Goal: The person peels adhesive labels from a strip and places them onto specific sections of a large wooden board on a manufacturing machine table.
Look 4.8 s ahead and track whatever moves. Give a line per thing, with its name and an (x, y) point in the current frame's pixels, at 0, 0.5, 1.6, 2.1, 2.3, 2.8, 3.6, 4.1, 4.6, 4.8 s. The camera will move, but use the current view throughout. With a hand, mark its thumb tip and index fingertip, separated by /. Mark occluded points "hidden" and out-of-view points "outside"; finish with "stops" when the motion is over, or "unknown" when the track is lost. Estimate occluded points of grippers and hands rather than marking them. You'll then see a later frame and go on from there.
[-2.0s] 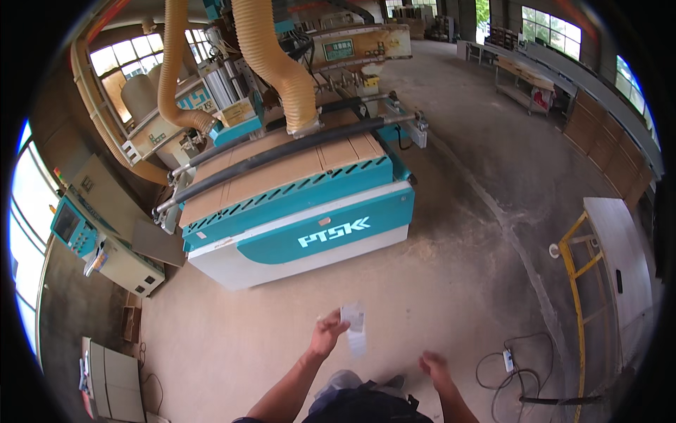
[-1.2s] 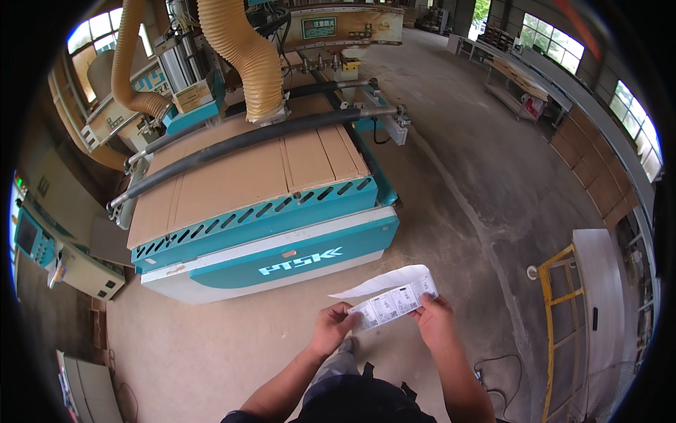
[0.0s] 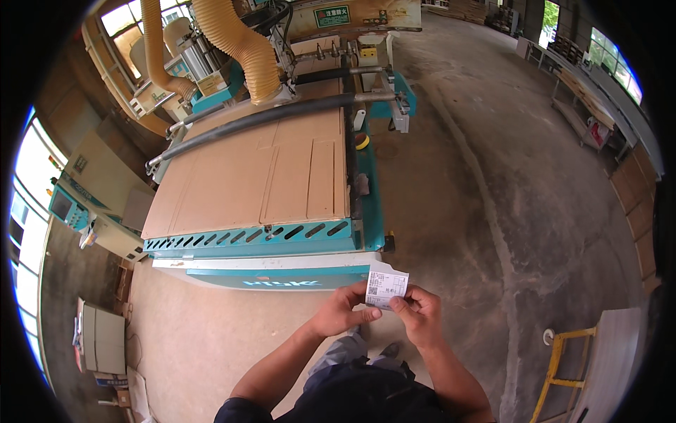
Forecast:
white strip of adhesive labels: (386, 288) (441, 200) (389, 171) (356, 198) (349, 225) (332, 252) (285, 258) (296, 241) (301, 263) (299, 270)
small white printed label: hidden hidden hidden hidden hidden (322, 213) (325, 184) stops
left hand: (381, 316)/(387, 292) (399, 281)/(402, 279) (391, 195)/(392, 186) (361, 210)/(368, 212) (354, 227)/(361, 227) (339, 258)/(340, 253) (291, 257)/(293, 253) (309, 256)/(313, 252) (306, 266)/(312, 263) (305, 273)/(310, 270)
right hand: (394, 300)/(392, 297) (498, 163)/(492, 159) (391, 139)/(383, 143) (372, 186)/(366, 168) (360, 219)/(352, 211) (332, 204)/(334, 207) (328, 227)/(325, 210) (309, 240)/(300, 225) (306, 255)/(298, 251) (300, 256)/(297, 255)

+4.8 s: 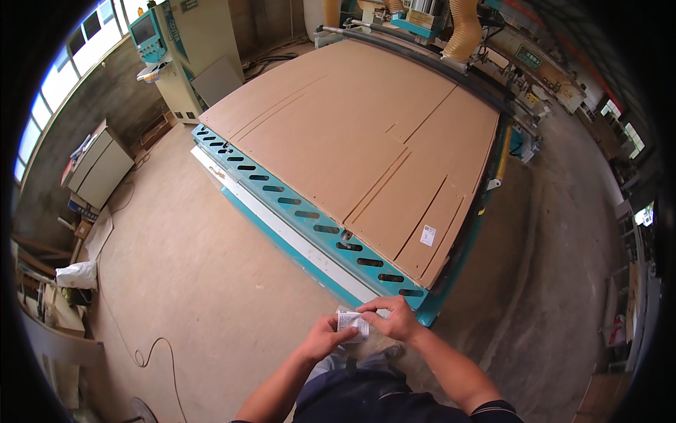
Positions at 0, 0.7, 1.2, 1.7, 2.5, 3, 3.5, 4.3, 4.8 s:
white strip of adhesive labels: (353, 324) (333, 332) (345, 310) (461, 330) (574, 343) (597, 287) (595, 226) (585, 158) (565, 120)
left hand: (356, 328)/(361, 325) (335, 343)/(337, 337) (348, 322)/(349, 305) (446, 351)/(458, 339) (568, 345)/(566, 343) (596, 288)/(594, 291) (596, 226)/(594, 229) (584, 158)/(583, 159) (567, 124)/(565, 124)
right hand: (365, 317)/(362, 310) (387, 225)/(393, 215) (375, 260)/(386, 236) (490, 330)/(472, 317) (585, 340)/(580, 334) (601, 290)/(599, 290) (603, 228)/(605, 223) (586, 156)/(585, 155) (567, 119)/(566, 118)

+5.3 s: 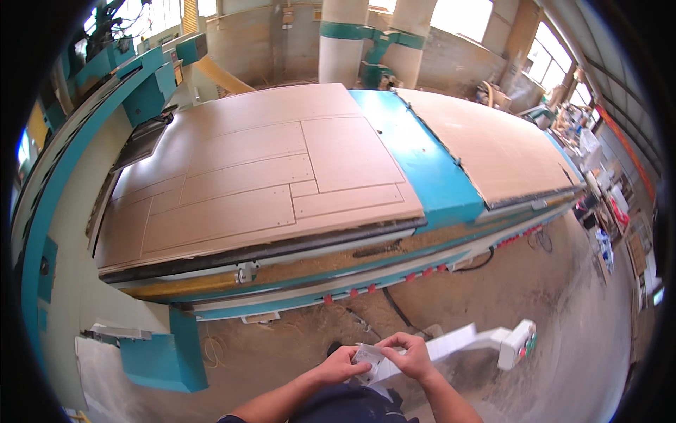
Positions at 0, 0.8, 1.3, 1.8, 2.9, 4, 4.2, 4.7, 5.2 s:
white strip of adhesive labels: (378, 364) (365, 312) (362, 269) (356, 267) (290, 317) (300, 397) outside outside outside
left hand: (370, 365)/(374, 359) (367, 313)/(361, 312) (364, 271)/(357, 269) (367, 271)/(361, 269) (290, 319)/(291, 316) (294, 396)/(292, 393) outside outside outside
right hand: (385, 349)/(384, 345) (348, 190)/(347, 190) (360, 216)/(347, 199) (379, 263)/(374, 263) (285, 308)/(274, 308) (264, 229)/(259, 215) (255, 248)/(258, 241) outside outside

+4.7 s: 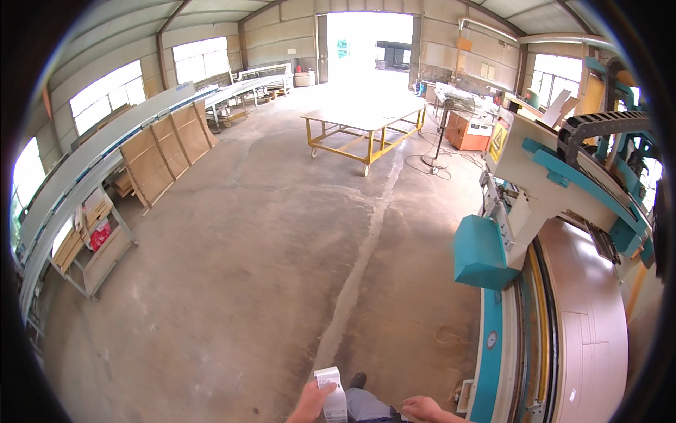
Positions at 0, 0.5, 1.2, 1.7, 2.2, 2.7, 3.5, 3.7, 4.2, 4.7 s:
white strip of adhesive labels: (331, 392) (290, 330) (411, 289) (493, 372) (511, 378) (510, 314) (546, 287) (553, 302) (569, 350) outside
small white printed label: hidden hidden hidden hidden hidden (566, 313) (569, 291) stops
left hand: (332, 385)/(334, 383) (289, 331)/(290, 332) (412, 290)/(416, 295) (479, 377)/(481, 378) (510, 373)/(511, 377) (512, 309)/(512, 311) (547, 277)/(545, 278) (555, 289)/(552, 291) (567, 352)/(567, 354) outside
right hand: (406, 406)/(407, 402) (361, 316)/(362, 315) (410, 309)/(411, 311) (488, 387)/(508, 375) (522, 375)/(522, 373) (569, 318)/(567, 321) (553, 311)/(554, 308) (556, 310)/(551, 311) (580, 360)/(588, 352) outside/(575, 422)

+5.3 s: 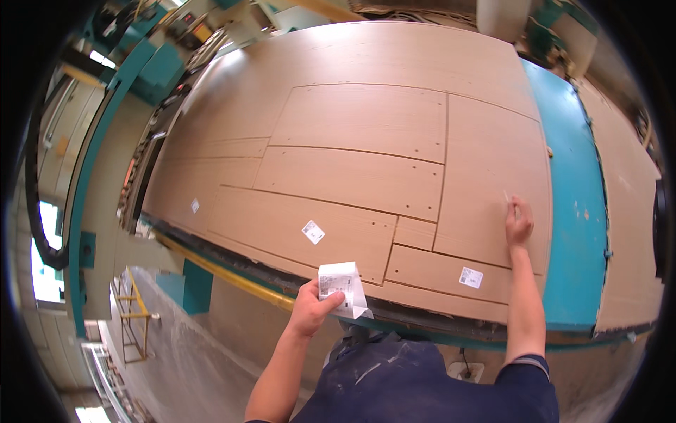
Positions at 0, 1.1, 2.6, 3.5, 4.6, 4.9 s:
white strip of adhesive labels: (341, 289) (320, 294) (334, 274) (320, 268) outside outside
small white printed label: (508, 199) (481, 215) (481, 215) hidden hidden hidden
small white printed label: hidden hidden hidden (385, 108) (305, 243) (305, 243)
left hand: (343, 294)/(344, 281) (323, 278)/(328, 268) (330, 255)/(335, 250) (321, 281)/(322, 274) outside/(230, 419) outside
right hand: (513, 204)/(514, 202) (327, 269)/(317, 257) (334, 250)/(325, 238) (411, 120)/(411, 114) (232, 421)/(232, 417) outside

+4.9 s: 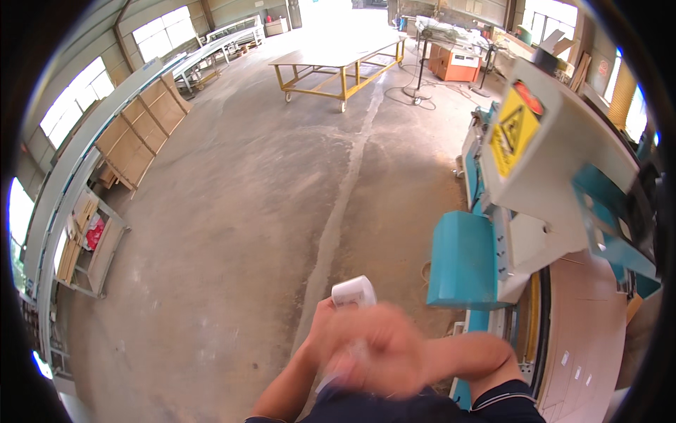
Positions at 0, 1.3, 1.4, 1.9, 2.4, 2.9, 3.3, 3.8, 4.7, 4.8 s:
white strip of adhesive labels: (354, 296) (384, 94) (400, 101) (464, 98) (495, 121) (508, 131) (519, 136) (529, 133) (512, 111) (513, 113)
left hand: (359, 304)/(363, 302) (387, 97)/(390, 102) (405, 95)/(408, 101) (464, 98)/(468, 103) (495, 121)/(499, 125) (507, 126)/(507, 130) (515, 128)/(515, 132) (525, 127)/(525, 130) (510, 112)/(512, 115) (512, 114)/(513, 118)
right hand: (337, 350)/(339, 354) (395, 84)/(394, 80) (416, 89)/(416, 84) (470, 101)/(472, 95) (505, 125)/(505, 127) (560, 176)/(560, 177) (556, 175)/(557, 175) (552, 172)/(557, 174) (514, 111)/(516, 111) (517, 114)/(518, 114)

